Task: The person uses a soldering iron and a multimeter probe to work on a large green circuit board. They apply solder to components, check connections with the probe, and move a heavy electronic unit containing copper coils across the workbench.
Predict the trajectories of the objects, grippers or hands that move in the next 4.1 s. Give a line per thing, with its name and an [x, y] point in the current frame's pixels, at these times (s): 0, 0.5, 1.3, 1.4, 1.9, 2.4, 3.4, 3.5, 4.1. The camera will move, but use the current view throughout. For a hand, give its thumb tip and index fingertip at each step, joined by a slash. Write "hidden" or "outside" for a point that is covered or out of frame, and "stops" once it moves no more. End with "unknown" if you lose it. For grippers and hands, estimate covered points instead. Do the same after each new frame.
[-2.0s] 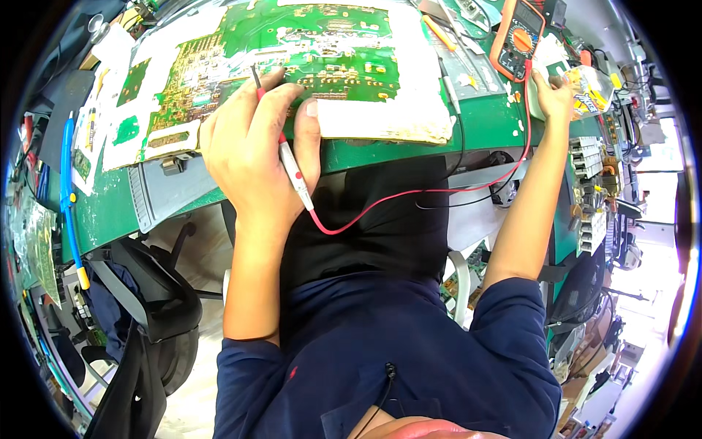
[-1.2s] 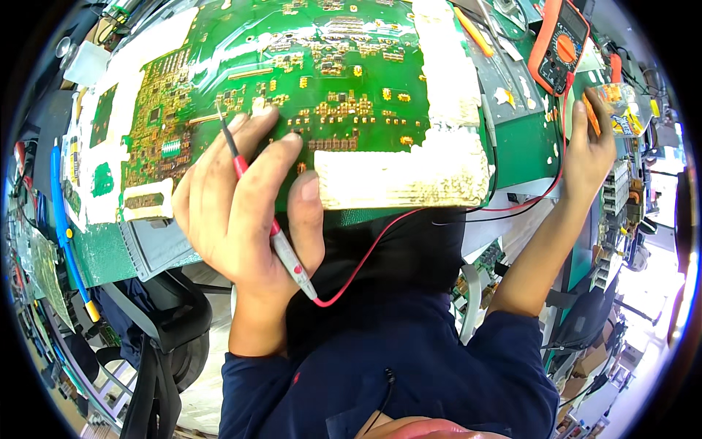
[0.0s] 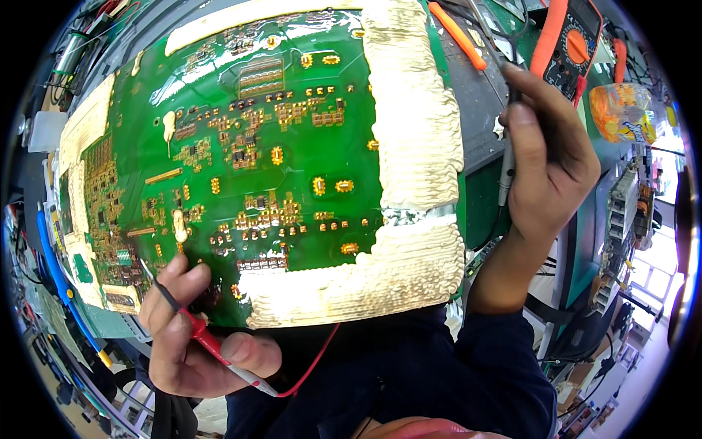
red multimeter probe: [211, 341] [234, 335] [261, 336] [269, 335] [260, 345] [309, 359] [336, 355] stops
black multimeter probe: [510, 143] [561, 139] [551, 142] [546, 145] [588, 158] [579, 179] [555, 226] stops
left hand: [233, 344]/[155, 310] [268, 333]/[198, 299] [326, 328]/[248, 296] [332, 321]/[259, 290] [279, 316]/[256, 292] [356, 314]/[337, 302] [378, 306]/[362, 292] [375, 308]/[362, 291] [363, 308]/[357, 294]
right hand: [513, 106]/[512, 66] [565, 130]/[585, 71] [510, 117]/[514, 68] [501, 118]/[505, 68] [590, 162]/[554, 53] [551, 162]/[529, 89] [564, 244]/[497, 195] [560, 246]/[495, 197] [551, 249]/[488, 201]

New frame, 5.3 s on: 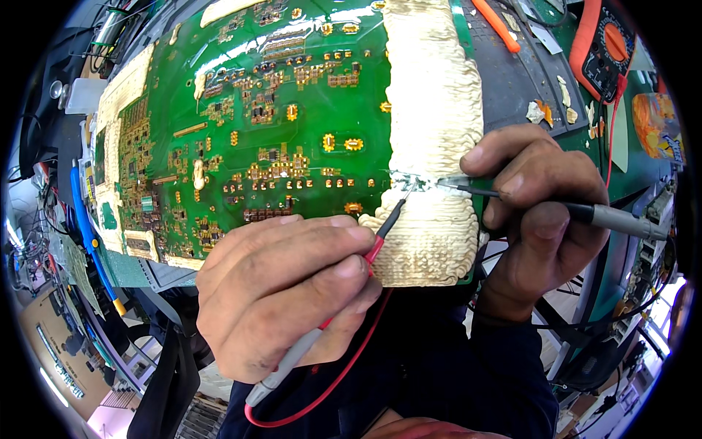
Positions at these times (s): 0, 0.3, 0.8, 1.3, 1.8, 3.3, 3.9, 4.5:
red multimeter probe: [326, 323] [323, 311] [316, 306] [323, 309] [331, 318] [317, 301] [291, 305] [294, 313]
black multimeter probe: [573, 212] [568, 213] [563, 206] [571, 203] [577, 204] [571, 220] [564, 230] [567, 227]
left hand: [365, 279]/[355, 258] [362, 273]/[346, 263] [354, 267]/[334, 259] [371, 263]/[350, 257] [384, 265]/[362, 258] [362, 253]/[348, 255] [329, 259]/[304, 255] [343, 270]/[314, 261]
right hand: [567, 237]/[507, 181] [514, 229]/[484, 192] [505, 214]/[476, 184] [516, 201]/[489, 177] [569, 207]/[509, 168] [510, 210]/[482, 190] [529, 260]/[491, 186] [543, 262]/[501, 184]

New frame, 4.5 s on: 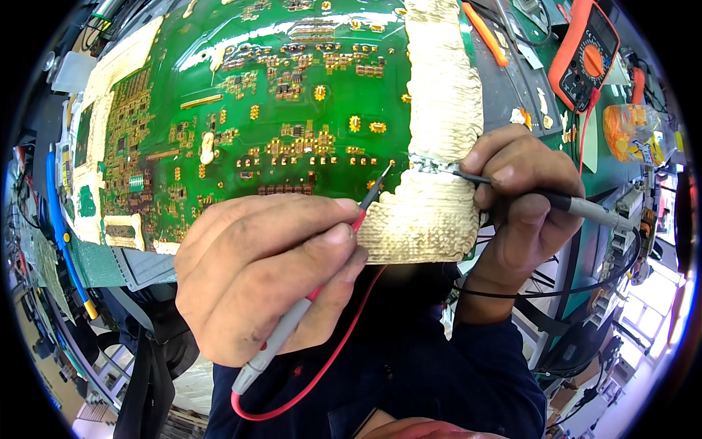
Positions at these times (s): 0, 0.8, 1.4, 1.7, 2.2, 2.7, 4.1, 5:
red multimeter probe: [313, 294] [310, 293] [297, 290] [299, 291] [300, 292] [301, 285] [296, 280] [280, 271]
black multimeter probe: [557, 201] [554, 202] [554, 208] [549, 205] [552, 209] [549, 210] [555, 189] [546, 210]
left hand: [360, 249]/[338, 237] [357, 241]/[335, 235] [335, 239]/[320, 238] [338, 240]/[326, 237] [341, 239]/[330, 235] [346, 231]/[334, 230] [350, 239]/[342, 216] [332, 231]/[321, 215]
right hand: [544, 224]/[496, 172] [517, 213]/[484, 167] [502, 228]/[472, 177] [480, 206]/[473, 182] [485, 233]/[472, 182] [479, 218]/[472, 182] [547, 199]/[495, 160] [471, 232]/[461, 181]

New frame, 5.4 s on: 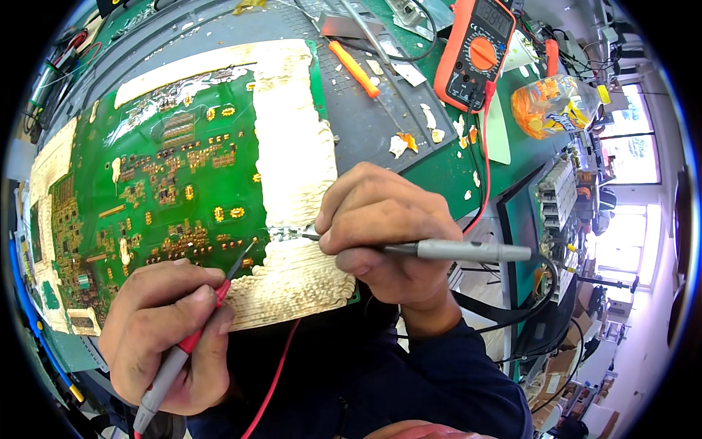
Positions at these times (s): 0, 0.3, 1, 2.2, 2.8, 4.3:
red multimeter probe: [191, 341] [201, 345] [204, 350] [186, 335] [167, 314] [186, 327]
black multimeter probe: [415, 248] [407, 235] [387, 245] [389, 273] [384, 238] [396, 249]
left hand: [228, 304]/[205, 298] [231, 307]/[212, 296] [238, 307]/[217, 293] [226, 296]/[206, 292] [213, 285]/[191, 283] [224, 298]/[206, 287]
right hand: [324, 285]/[325, 237] [363, 278]/[339, 229] [348, 282]/[339, 224] [287, 289]/[295, 255] [312, 260]/[309, 235] [338, 291]/[331, 228]

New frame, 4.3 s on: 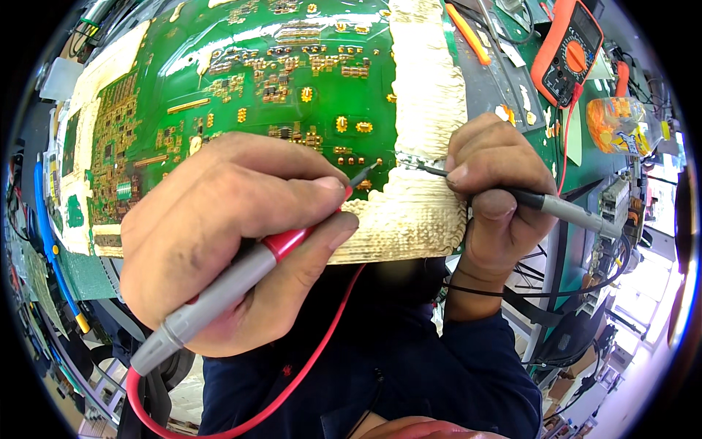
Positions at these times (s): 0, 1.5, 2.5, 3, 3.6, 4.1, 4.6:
red multimeter probe: [269, 252] [271, 265] [295, 278] [305, 302] [303, 297] [296, 278] [306, 292]
black multimeter probe: [531, 200] [513, 227] [550, 193] [545, 191] [542, 199] [533, 201] [546, 191]
left hand: [325, 224]/[320, 201] [336, 224]/[324, 206] [332, 229]/[340, 214] [356, 237]/[371, 217] [352, 238]/[359, 215] [347, 235]/[343, 221] [348, 235]/[359, 215]
right hand: [484, 227]/[455, 171] [418, 231]/[420, 188] [513, 199]/[474, 164] [534, 203]/[474, 161] [490, 203]/[463, 170] [483, 208]/[449, 178] [530, 202]/[473, 167]

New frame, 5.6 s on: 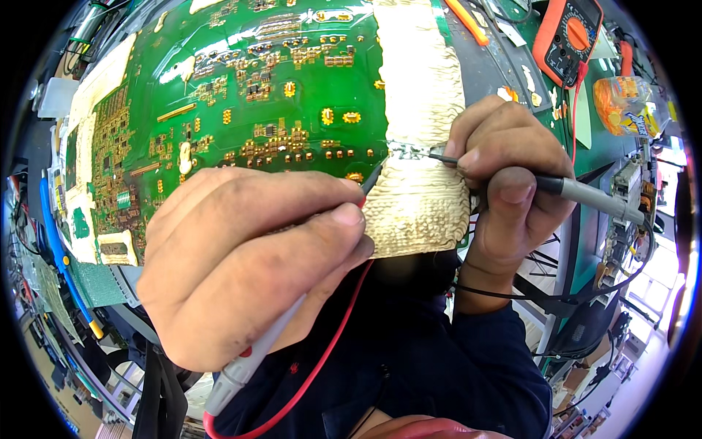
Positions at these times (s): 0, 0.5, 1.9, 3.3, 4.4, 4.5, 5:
red multimeter probe: [298, 302] [298, 303] [306, 308] [279, 238] [288, 234] [287, 230] [329, 290]
black multimeter probe: [551, 184] [550, 185] [560, 173] [548, 172] [554, 159] [550, 150] [514, 249]
left hand: [350, 235]/[349, 217] [341, 229]/[348, 212] [361, 232]/[371, 208] [353, 209]/[339, 190] [346, 211]/[348, 185] [354, 202]/[358, 177] [354, 231]/[374, 234]
right hand: [522, 201]/[465, 157] [520, 199]/[465, 158] [561, 173]/[490, 151] [492, 163]/[459, 157] [515, 139]/[474, 145] [504, 127]/[469, 135] [455, 202]/[477, 182]

